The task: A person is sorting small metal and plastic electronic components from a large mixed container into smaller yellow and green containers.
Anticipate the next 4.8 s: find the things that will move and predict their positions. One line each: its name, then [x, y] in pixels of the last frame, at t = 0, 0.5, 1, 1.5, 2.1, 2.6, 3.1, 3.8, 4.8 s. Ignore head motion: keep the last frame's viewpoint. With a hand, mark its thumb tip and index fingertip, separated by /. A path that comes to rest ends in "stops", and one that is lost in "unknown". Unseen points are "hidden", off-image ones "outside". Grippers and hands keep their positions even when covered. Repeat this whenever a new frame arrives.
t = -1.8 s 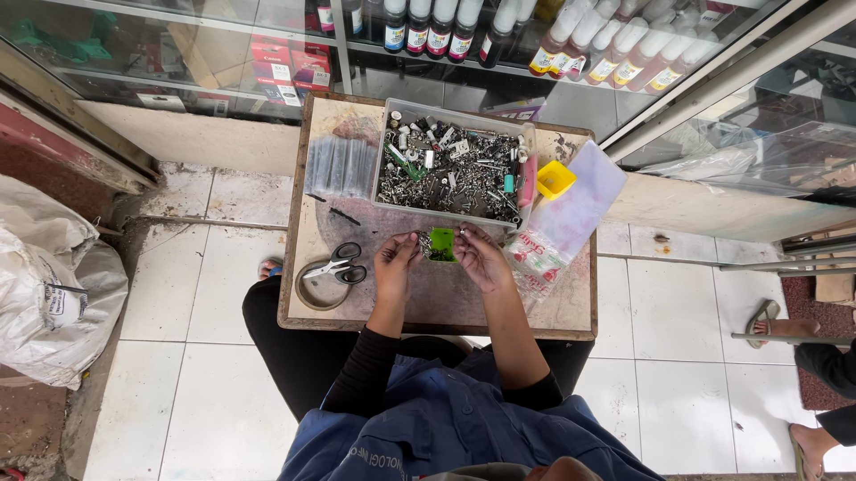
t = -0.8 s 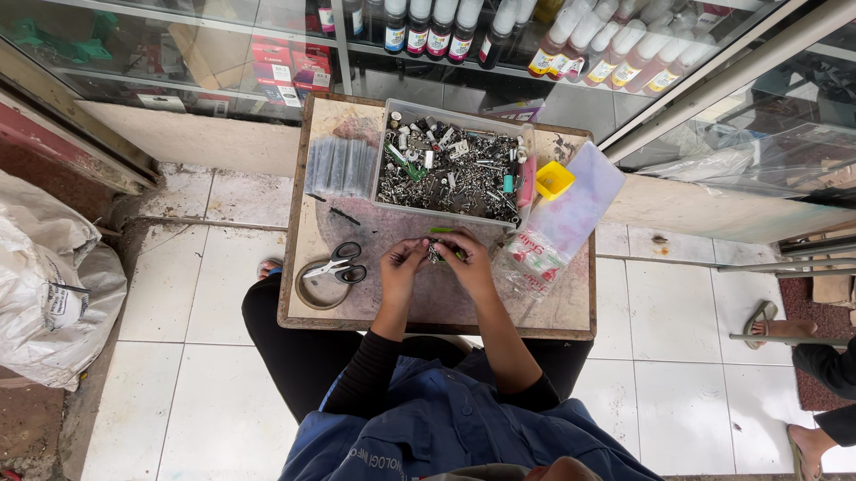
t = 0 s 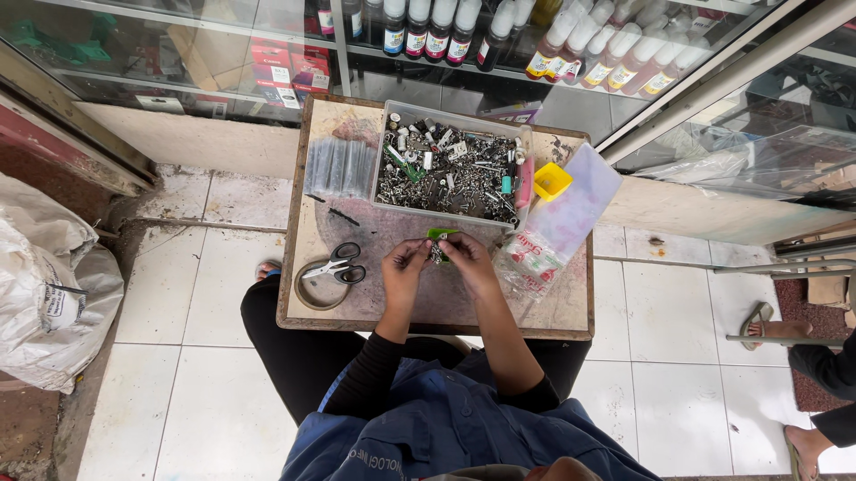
right hand: [439, 240]/[440, 239] [442, 240]/[448, 251] [448, 241]/[449, 248] [495, 225]/[462, 214] [433, 243]/[435, 257] [444, 236]/[449, 259] [436, 241]/[443, 251] [474, 227]/[467, 241] [418, 257]/[432, 240]

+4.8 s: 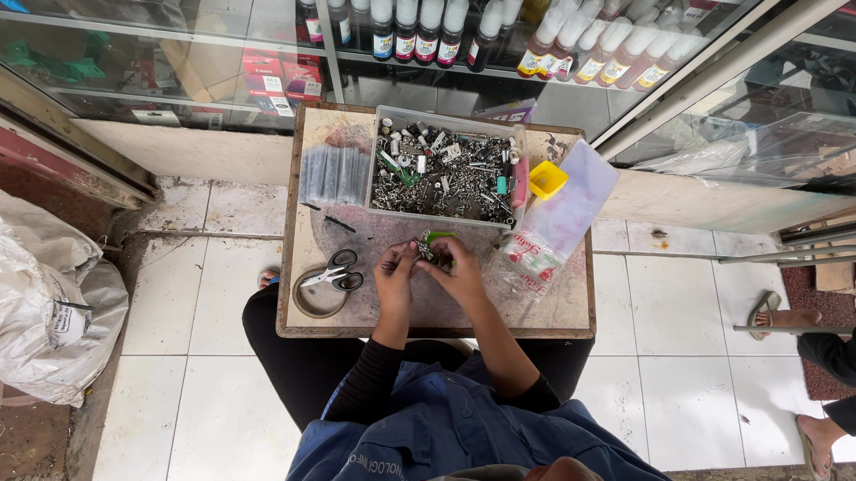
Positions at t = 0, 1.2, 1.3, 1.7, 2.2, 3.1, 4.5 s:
right hand: [416, 261]/[429, 244] [449, 230]/[453, 225] [463, 206]/[474, 194] [424, 246]/[430, 247] [455, 217]/[461, 210] [429, 250]/[434, 243] [502, 225]/[471, 199]

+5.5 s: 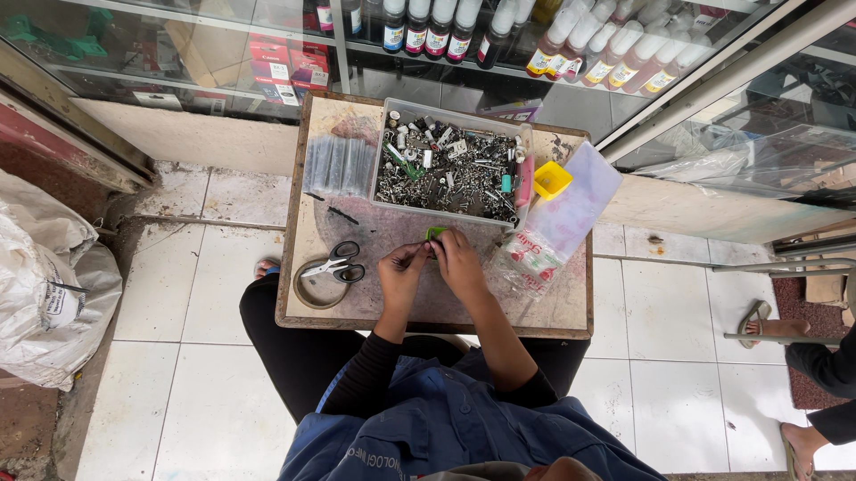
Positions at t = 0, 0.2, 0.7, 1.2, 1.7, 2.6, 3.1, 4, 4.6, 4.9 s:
tangled clump of metal springs and clips: [428, 246] [428, 246] [432, 245] [437, 247] [435, 246] [429, 246] [421, 240] [411, 238] [430, 250] [437, 246]
left hand: [428, 242]/[428, 244] [427, 244]/[427, 245] [427, 244]/[428, 246] [432, 246]/[435, 245] [422, 245]/[424, 246] [413, 239]/[413, 241] [408, 240]/[408, 240] [399, 241]/[399, 244] [420, 244]/[420, 246] [424, 242]/[424, 244]
right hand: [433, 241]/[438, 243] [431, 244]/[437, 243] [436, 244]/[439, 246] [450, 241]/[443, 243] [468, 227]/[459, 236] [469, 234]/[475, 197] [478, 208]/[475, 186] [499, 191]/[491, 172] [452, 246]/[438, 230] [452, 240]/[445, 232]

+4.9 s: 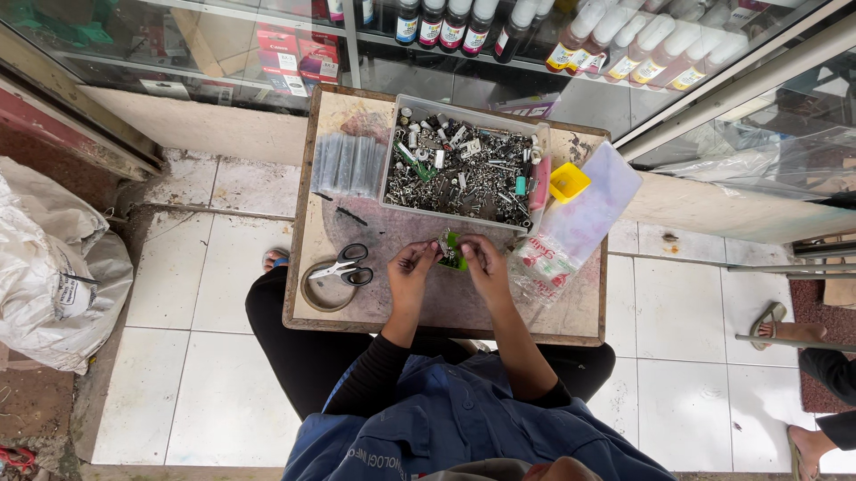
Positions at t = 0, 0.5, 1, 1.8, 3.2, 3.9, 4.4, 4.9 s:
left hand: [434, 243]/[434, 245] [439, 244]/[439, 244] [423, 244]/[423, 244] [432, 251]/[433, 251] [438, 258]/[438, 253] [426, 258]/[428, 248] [415, 254]/[420, 249] [417, 254]/[425, 251]
right hand: [463, 243]/[456, 235] [458, 247]/[457, 257] [479, 235]/[478, 243] [450, 246]/[451, 254] [442, 269]/[435, 247] [494, 185]/[493, 178] [481, 180]/[478, 174] [499, 180]/[501, 170]

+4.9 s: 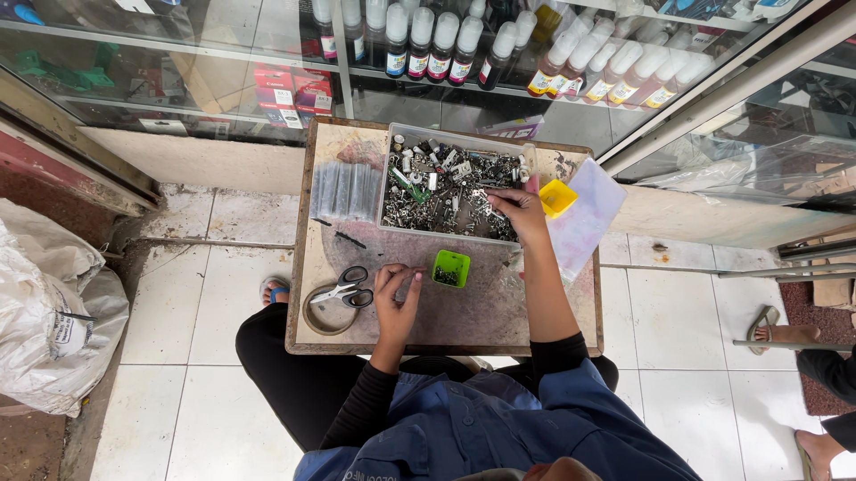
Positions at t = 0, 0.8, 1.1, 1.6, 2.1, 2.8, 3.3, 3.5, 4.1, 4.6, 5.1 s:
shiny metal bracket with springs: [483, 202] [462, 234] [457, 234] [458, 198] [456, 196] [464, 190] [470, 168] [467, 183] [464, 176] [495, 177] [498, 199]
left hand: [415, 271]/[423, 268] [448, 223]/[448, 222] [447, 231]/[444, 227] [446, 199]/[443, 197] [434, 196]/[435, 193] [465, 180]/[461, 177] [465, 184]/[462, 180] [470, 180]/[464, 183] [478, 186]/[468, 180] [467, 213]/[469, 198] [423, 209]/[422, 200]
right hand: [490, 197]/[491, 188] [464, 222]/[462, 204] [465, 215]/[462, 209] [474, 193]/[473, 189] [472, 187]/[474, 183] [467, 175]/[465, 182] [486, 158]/[484, 164] [468, 172]/[467, 175] [475, 169]/[472, 173] [498, 162]/[497, 166] [502, 190]/[500, 195]

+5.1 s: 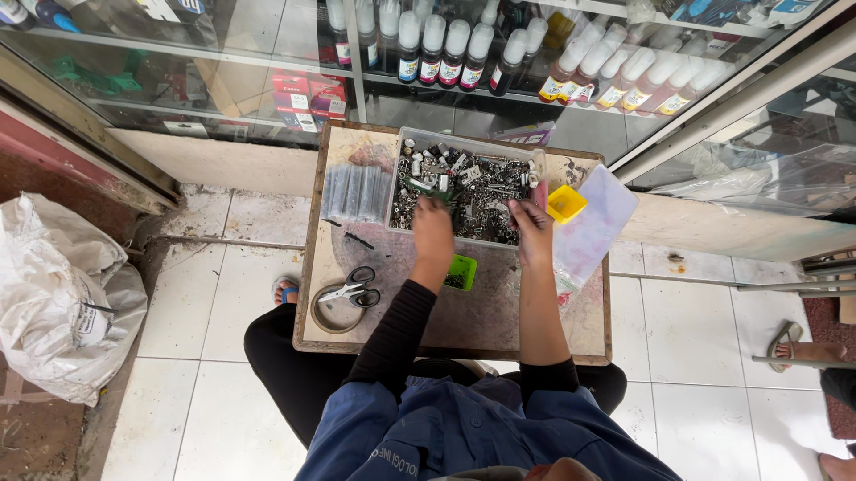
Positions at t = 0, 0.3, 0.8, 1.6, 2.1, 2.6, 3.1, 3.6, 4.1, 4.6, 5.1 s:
metal bracket tangled with small parts: hidden hidden hidden hidden [426, 225] [458, 206] [444, 227] [449, 230] [444, 234] [447, 240] [443, 244]
green and white plastic part: [428, 191] [449, 201] hidden hidden [454, 229] stops
left hand: [431, 215]/[430, 206] [492, 235]/[488, 210] [483, 235]/[462, 217] [482, 271]/[486, 256] [419, 300]/[419, 289] [416, 291]/[421, 283] [454, 242]/[448, 231] [449, 224]/[447, 227] [446, 238]/[444, 239] [443, 246]/[443, 248] [440, 250]/[440, 251]
right hand: [510, 199]/[508, 203] [512, 202]/[510, 205] [508, 207]/[507, 208] [437, 205]/[436, 202] [426, 225]/[424, 221] [463, 198]/[459, 197] [457, 235]/[456, 226] [455, 222]/[458, 215] [467, 222]/[467, 212] [461, 232]/[462, 226] [460, 237]/[456, 233]

